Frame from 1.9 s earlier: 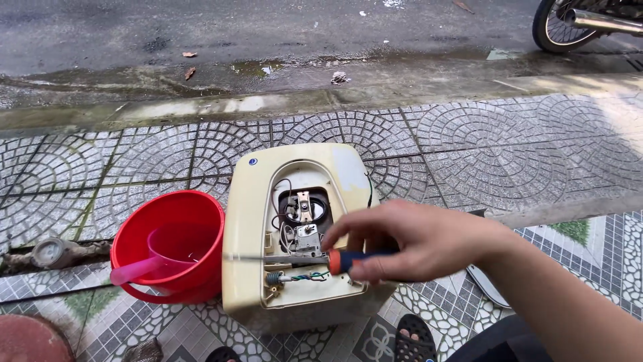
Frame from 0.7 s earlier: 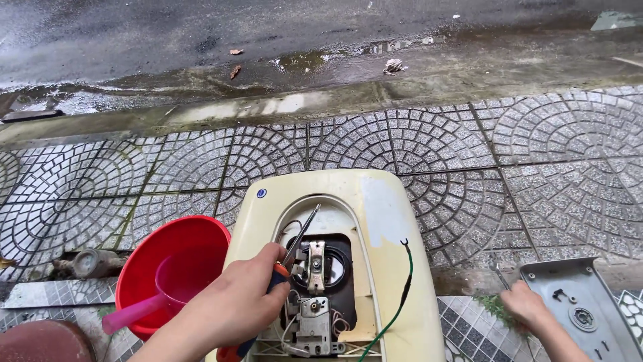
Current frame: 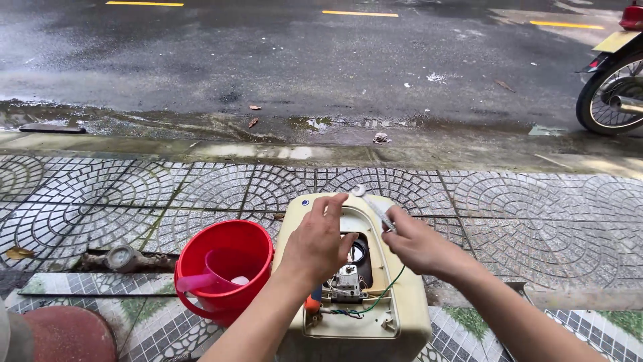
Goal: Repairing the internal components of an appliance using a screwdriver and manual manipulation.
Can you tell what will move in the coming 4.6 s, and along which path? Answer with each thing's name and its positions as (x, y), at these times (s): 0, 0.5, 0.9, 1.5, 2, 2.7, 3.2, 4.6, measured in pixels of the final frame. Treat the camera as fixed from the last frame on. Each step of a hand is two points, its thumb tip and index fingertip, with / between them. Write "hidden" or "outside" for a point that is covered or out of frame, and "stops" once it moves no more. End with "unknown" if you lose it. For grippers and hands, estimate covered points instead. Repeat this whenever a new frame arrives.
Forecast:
small steel wrench: (376, 209) (347, 228) (305, 225) (295, 268) (298, 276) (303, 322) (295, 310) (335, 280)
cream water heater with exposed wiring: (352, 274) (352, 274) (348, 277) (359, 289) (357, 298) (367, 309) (357, 321) (350, 321)
left hand: (350, 235)/(343, 201) (334, 223)/(335, 223) (299, 247)/(298, 245) (293, 288)/(283, 267) (283, 297)/(287, 262) (319, 339)/(275, 309) (300, 338)/(275, 329) (346, 284)/(342, 280)
right hand: (390, 236)/(388, 234) (361, 229)/(367, 231) (367, 280)/(406, 248) (389, 292)/(410, 246) (394, 308)/(421, 262) (406, 324)/(431, 268) (397, 346)/(438, 295) (378, 332)/(394, 269)

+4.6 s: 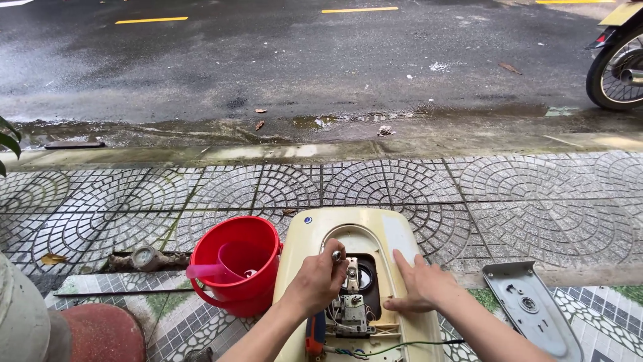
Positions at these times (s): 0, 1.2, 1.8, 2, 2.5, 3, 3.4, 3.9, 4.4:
small steel wrench: (337, 258) (353, 258) (355, 261) (350, 246) (361, 254) (358, 255) (345, 245) (354, 254) (360, 257)
left hand: (347, 261)/(343, 258) (359, 257)/(352, 256) (356, 257)/(355, 256) (358, 255)/(353, 249) (358, 262)/(356, 255) (358, 274)/(358, 257) (350, 252)/(348, 247) (355, 257)/(353, 252) (358, 270)/(358, 256)
right hand: (379, 305)/(393, 249) (349, 256)/(340, 245) (354, 245)/(347, 238) (373, 271)/(377, 239) (355, 279)/(363, 258) (348, 280)/(357, 259) (349, 281)/(355, 255) (353, 280)/(355, 257) (352, 281)/(356, 261)

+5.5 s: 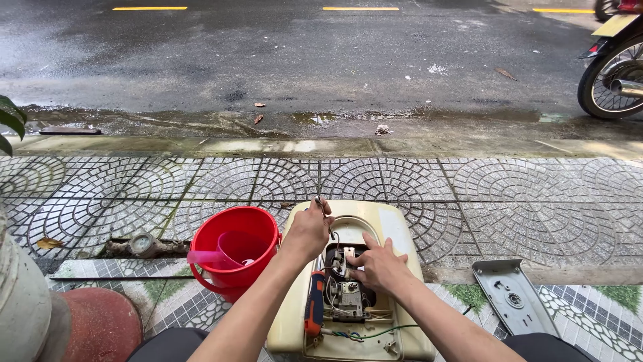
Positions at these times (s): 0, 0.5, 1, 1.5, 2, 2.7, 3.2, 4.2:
small steel wrench: (323, 214) (340, 230) (354, 245) (357, 246) (337, 218) (347, 235) (357, 250) (345, 234)
left hand: (335, 219)/(329, 214) (344, 239)/(342, 235) (349, 253)/(351, 244) (353, 265)/(355, 249) (342, 222)/(343, 219) (351, 241)/(350, 239) (344, 257)/(354, 251) (349, 241)/(348, 236)
right hand: (351, 274)/(348, 263) (364, 282)/(350, 265) (371, 292)/(358, 288) (366, 296)/(354, 283) (364, 294)/(343, 259) (368, 287)/(350, 262) (370, 287)/(353, 270) (372, 289)/(348, 264)

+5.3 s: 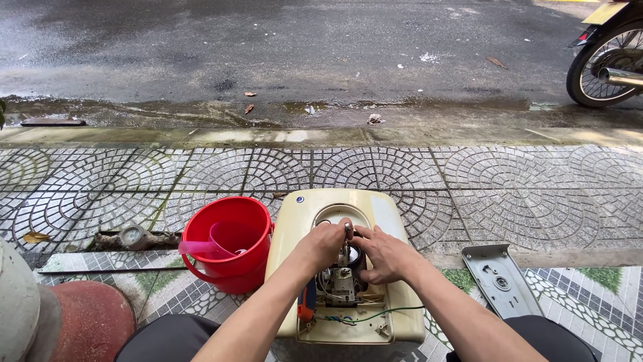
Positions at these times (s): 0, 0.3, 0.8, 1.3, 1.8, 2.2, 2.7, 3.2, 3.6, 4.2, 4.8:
small steel wrench: (348, 237) (338, 213) (335, 225) (351, 243) (350, 232) (345, 237) (348, 240) (352, 246) (357, 245) (343, 231) (349, 231)
left hand: (341, 243)/(343, 235) (345, 221)/(342, 216) (339, 229)/(338, 224) (341, 245)/(348, 240) (341, 234)/(349, 226) (333, 240)/(343, 231) (338, 244)/(347, 241) (339, 245)/(349, 250) (342, 245)/(347, 250) (335, 239)/(340, 237) (343, 245)/(346, 241)
right hand: (360, 274)/(343, 241) (364, 273)/(343, 246) (363, 275)/(345, 250) (364, 275)/(357, 252) (362, 277)/(351, 251) (361, 273)/(343, 249) (359, 275)/(354, 254) (359, 281)/(371, 263) (361, 280)/(371, 264) (360, 277)/(340, 249) (353, 277)/(353, 245)

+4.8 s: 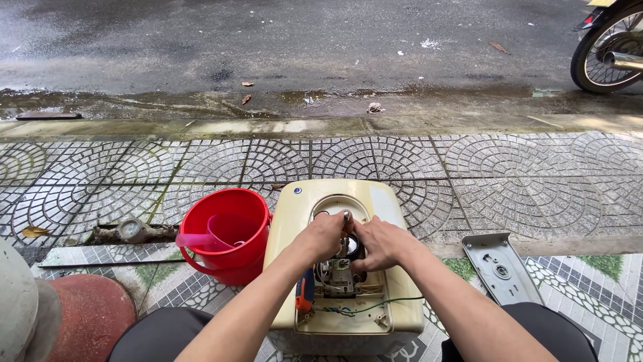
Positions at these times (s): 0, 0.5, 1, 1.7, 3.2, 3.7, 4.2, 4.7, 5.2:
small steel wrench: (347, 222) (348, 227) (332, 203) (298, 238) (342, 229) (320, 212) (325, 216) (336, 222) (342, 222)
left hand: (341, 236)/(344, 232) (338, 233)/(345, 231) (339, 217)/(338, 211) (298, 248)/(304, 246) (333, 234)/(340, 225) (327, 218)/(326, 213) (326, 224)/(332, 222) (335, 230)/(341, 228) (343, 230)/(340, 224)
right hand: (352, 268)/(351, 236) (353, 267)/(353, 237) (359, 258)/(362, 210) (358, 244)/(359, 209) (351, 270)/(352, 235) (352, 271)/(341, 240) (355, 269)/(355, 225) stops

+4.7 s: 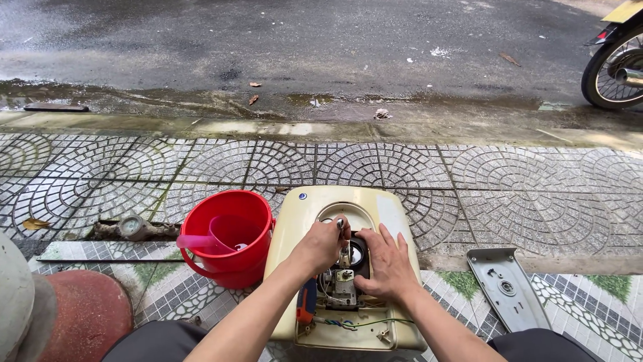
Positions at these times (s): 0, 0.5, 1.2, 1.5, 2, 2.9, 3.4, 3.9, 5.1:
small steel wrench: (341, 231) (346, 231) (326, 218) (331, 223) (340, 233) (345, 233) (343, 222) (333, 220) (351, 234)
left hand: (339, 239)/(346, 237) (347, 239)/(344, 233) (330, 226)/(334, 225) (334, 231)/(339, 230) (336, 240)/(344, 239) (350, 241)/(347, 239) (350, 233)/(348, 228) (337, 230)/(341, 229) (355, 231)/(347, 228)
right hand: (357, 280)/(358, 236) (357, 280)/(358, 237) (355, 277)/(344, 246) (359, 278)/(358, 232) stops

